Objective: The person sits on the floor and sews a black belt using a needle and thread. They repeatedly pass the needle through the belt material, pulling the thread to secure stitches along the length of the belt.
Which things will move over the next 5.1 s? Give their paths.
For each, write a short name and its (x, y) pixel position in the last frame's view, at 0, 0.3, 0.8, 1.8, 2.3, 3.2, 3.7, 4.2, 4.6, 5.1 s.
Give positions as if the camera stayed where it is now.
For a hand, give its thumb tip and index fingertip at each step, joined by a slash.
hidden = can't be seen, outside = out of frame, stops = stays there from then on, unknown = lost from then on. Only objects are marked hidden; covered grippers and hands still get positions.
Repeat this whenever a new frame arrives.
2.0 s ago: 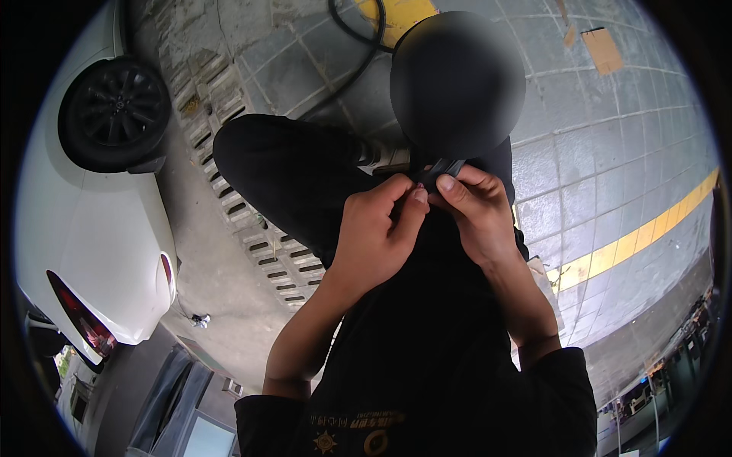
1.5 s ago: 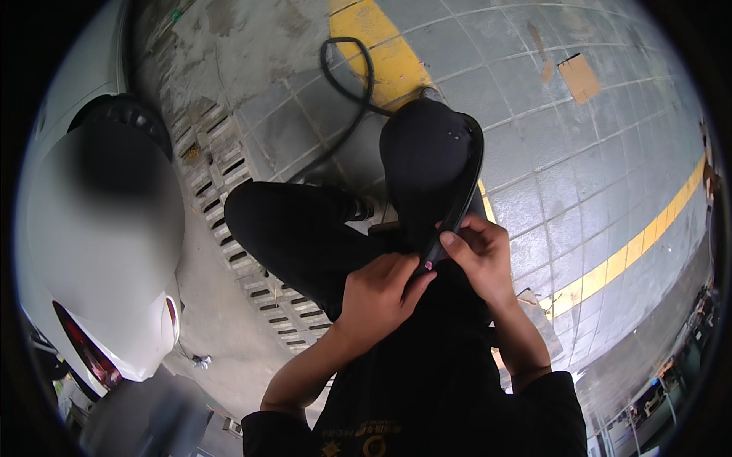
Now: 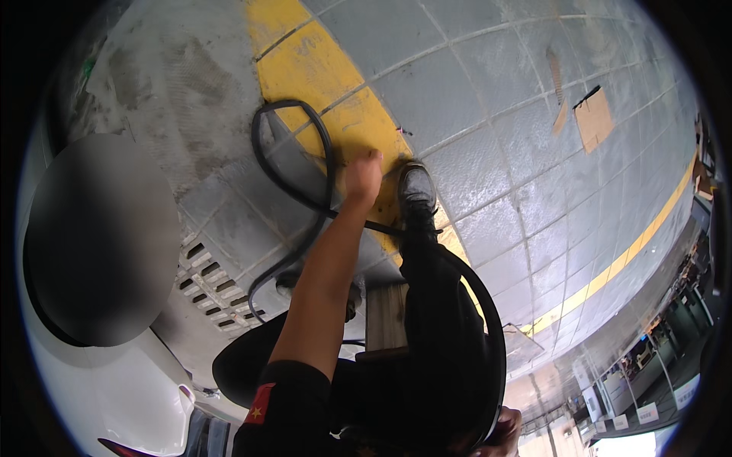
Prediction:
black rubber seal strip: (476, 281) (485, 317) (470, 420) outside (437, 437) (442, 423) (445, 422) (440, 418) (435, 425) (438, 443)
pink plastic clip: hidden hidden (393, 447) outside outside hidden hidden hidden hidden outside
left hand: (380, 158)/(376, 157) (378, 173)/(374, 170) (386, 449)/(388, 445) outside outside (367, 453)/(371, 454) (366, 456)/(366, 456) (365, 454)/(364, 455) (366, 454)/(367, 456) outside
right hand: (467, 454)/(472, 428) (471, 449)/(473, 423) (439, 453)/(445, 436) outside (397, 449)/(394, 440) (389, 448)/(381, 440) (394, 444)/(386, 441) (386, 447)/(384, 448) (389, 450)/(382, 449) (404, 452)/(390, 449)

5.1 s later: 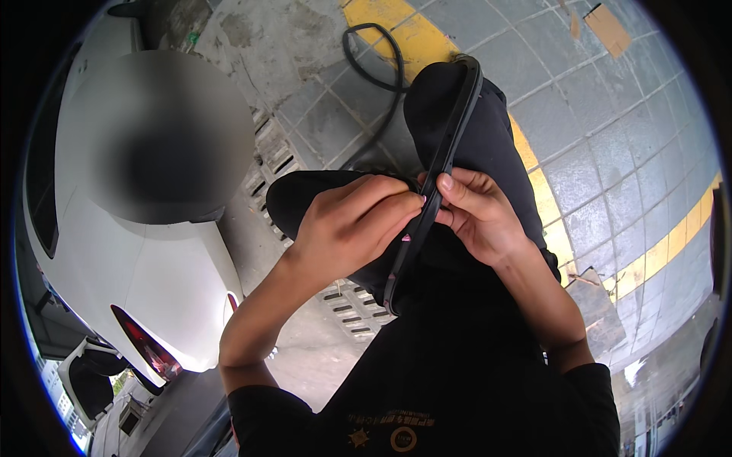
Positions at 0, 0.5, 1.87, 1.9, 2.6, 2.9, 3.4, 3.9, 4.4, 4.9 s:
black rubber seal strip: (468, 97) (467, 97) (460, 118) (461, 120) (456, 113) (461, 121) (458, 117) (480, 87) (496, 58) (468, 69)
pink plastic clip: (406, 238) (408, 235) hidden hidden hidden hidden hidden hidden (422, 250) hidden
pink plastic clip: (423, 199) hidden (428, 226) (427, 227) (422, 235) (419, 238) (415, 244) (439, 255) (453, 233) hidden
left hand: (411, 207)/(416, 199) (399, 216)/(417, 204) (427, 229)/(424, 245) (425, 229)/(423, 247) (406, 239)/(406, 252) (410, 244)/(408, 255) (420, 258)/(412, 266) (446, 258)/(428, 244) (414, 155)/(411, 157) (448, 46)/(443, 42)
right hand: (441, 177)/(423, 180) (440, 178)/(421, 181) (441, 217)/(434, 208) (440, 218)/(432, 210) (417, 243)/(409, 235) (420, 255)/(413, 249) (434, 232)/(423, 224) (457, 195)/(441, 181) (515, 149)/(492, 155) (493, 160)/(485, 135)

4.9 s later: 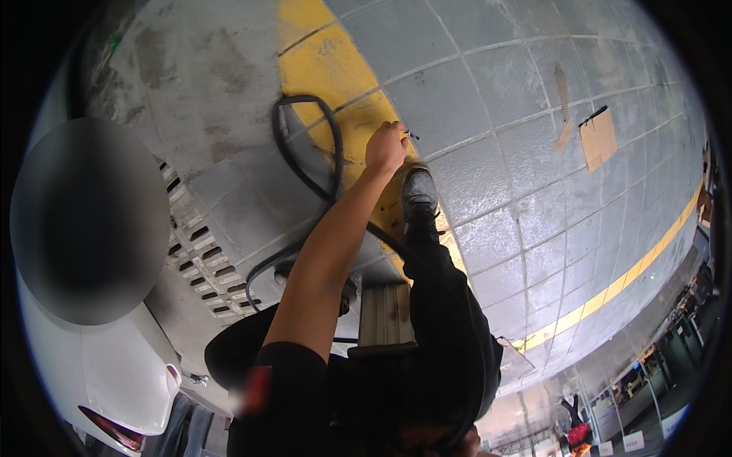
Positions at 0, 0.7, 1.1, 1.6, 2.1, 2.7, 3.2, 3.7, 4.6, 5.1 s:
black rubber seal strip: (429, 274) (445, 290) (451, 291) (451, 288) (441, 388) (401, 428) (376, 413) (409, 401) (407, 416) (404, 429)
pink plastic clip: hidden hidden hidden hidden hidden outside (374, 454) (376, 446) hidden hidden
pink plastic clip: hidden hidden hidden hidden outside outside (389, 448) (391, 439) hidden hidden
left hand: (406, 141)/(401, 133) (396, 142)/(392, 142) (411, 159)/(410, 153) (406, 154)/(407, 151) (329, 239)/(332, 229) (309, 389)/(308, 373) (375, 446)/(378, 445) (382, 438)/(384, 438) (376, 439)/(376, 442) (375, 445)/(375, 453)
right hand: (420, 451)/(421, 435) outside/(420, 442) (439, 451)/(428, 437) (445, 454)/(437, 437) (435, 453)/(425, 437) (417, 449)/(409, 438) (390, 431)/(383, 425) (393, 422)/(387, 415) (394, 433)/(386, 424) (389, 439)/(385, 432)

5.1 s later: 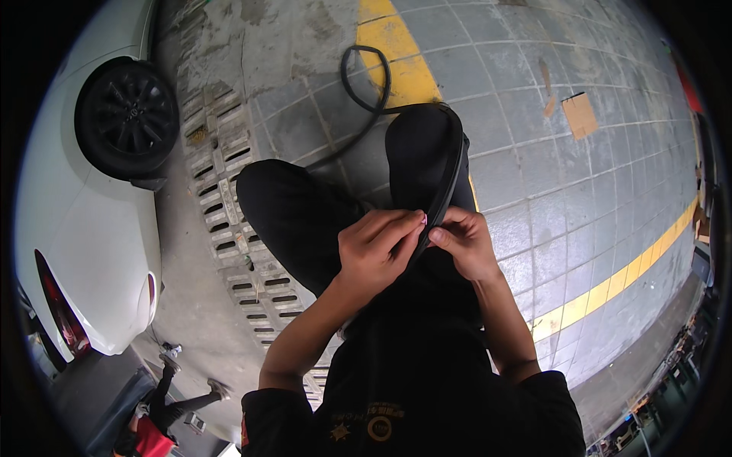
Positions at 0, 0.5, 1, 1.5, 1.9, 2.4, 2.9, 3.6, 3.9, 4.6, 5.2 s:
black rubber seal strip: (455, 143) (461, 142) (468, 144) (470, 146) (467, 149) (464, 149) (461, 152) (446, 154) (432, 152) (440, 146) (443, 154)
pink plastic clip: hidden (382, 285) (402, 282) (402, 273) (399, 274) (412, 289) (394, 289) hidden hidden hidden hidden
pink plastic clip: (424, 219) (437, 215) (450, 211) (446, 213) (444, 215) (441, 229) (434, 240) (402, 252) (398, 253) (388, 255) (391, 249)
left hand: (416, 222)/(420, 214) (412, 229)/(419, 221) (405, 245)/(412, 238) (441, 218)/(450, 211) (431, 216)/(432, 208) (429, 233)/(425, 233) (428, 239)/(421, 239) (402, 259)/(397, 268) (383, 257)/(389, 270) (385, 256)/(383, 268) (386, 252)/(382, 264)
right hand: (430, 232)/(424, 223) (427, 232)/(424, 226) (451, 214)/(451, 215) (448, 217)/(450, 220) (448, 216)/(443, 214) (446, 223)/(442, 226) (436, 230)/(428, 231) (408, 247)/(406, 236) (394, 256)/(392, 246) (406, 249)/(393, 245) (400, 253)/(394, 250)

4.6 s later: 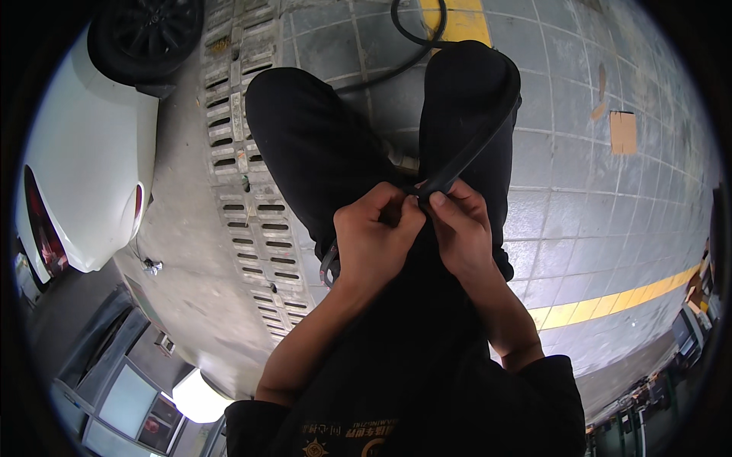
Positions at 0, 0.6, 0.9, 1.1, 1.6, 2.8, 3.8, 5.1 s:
black rubber seal strip: (510, 94) (510, 103) (516, 105) (516, 99) (558, 98) (540, 88) (529, 75) (477, 61)
pink plastic clip: hidden hidden hidden hidden hidden hidden (462, 191) (398, 202)
pink plastic clip: (416, 198) (423, 191) (427, 188) (430, 185) (486, 211) hidden hidden hidden
grey plastic clip: hidden hidden hidden hidden hidden hidden (503, 12) (428, 120)
left hand: (412, 199)/(406, 212) (413, 194)/(405, 207) (419, 197)/(413, 204) (421, 197)/(422, 202) (466, 231)/(461, 208) (487, 48)/(486, 47) (476, 0)/(499, 5) (421, 122)/(428, 105)
right hand: (438, 196)/(424, 187) (431, 199)/(426, 193) (436, 194)/(431, 187) (445, 183)/(436, 176) (528, 160)/(514, 146) (582, 116)/(568, 91) (527, 158)/(494, 131) (449, 148)/(439, 112)

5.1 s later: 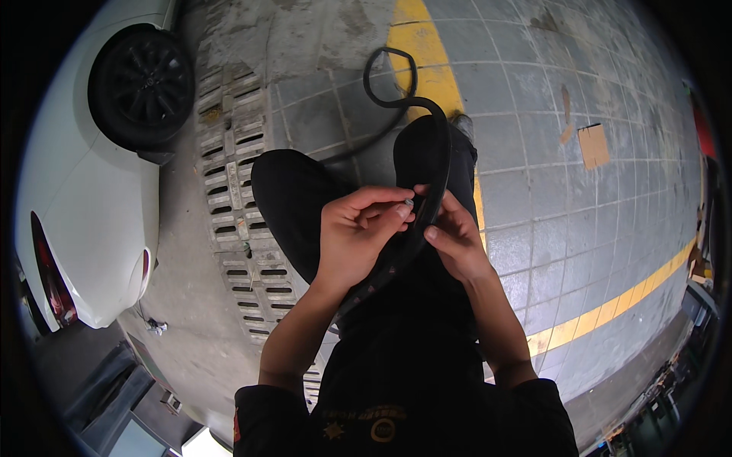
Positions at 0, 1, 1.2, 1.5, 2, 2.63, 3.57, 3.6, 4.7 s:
black rubber seal strip: (444, 143) (449, 145) (446, 144) (442, 143) (438, 139) (423, 155) (426, 176) (427, 175) (417, 175)
grey plastic clip: (408, 205) (428, 202) (425, 200) hidden hidden hidden hidden hidden (406, 251)
left hand: (403, 208)/(407, 192) (423, 206)/(421, 197) (415, 207)/(409, 202) (404, 211)/(400, 209) (393, 220)/(389, 219) (406, 222)/(401, 216) (403, 252)/(401, 251) (401, 254)/(398, 254) (398, 255)/(398, 261)
right hand: (428, 223)/(418, 192) (429, 217)/(430, 195) (429, 217)/(426, 198) (433, 206)/(426, 201) (418, 211)/(420, 211) (436, 214)/(433, 212) (429, 241)/(430, 233) (427, 243)/(428, 235) (411, 244)/(410, 239)

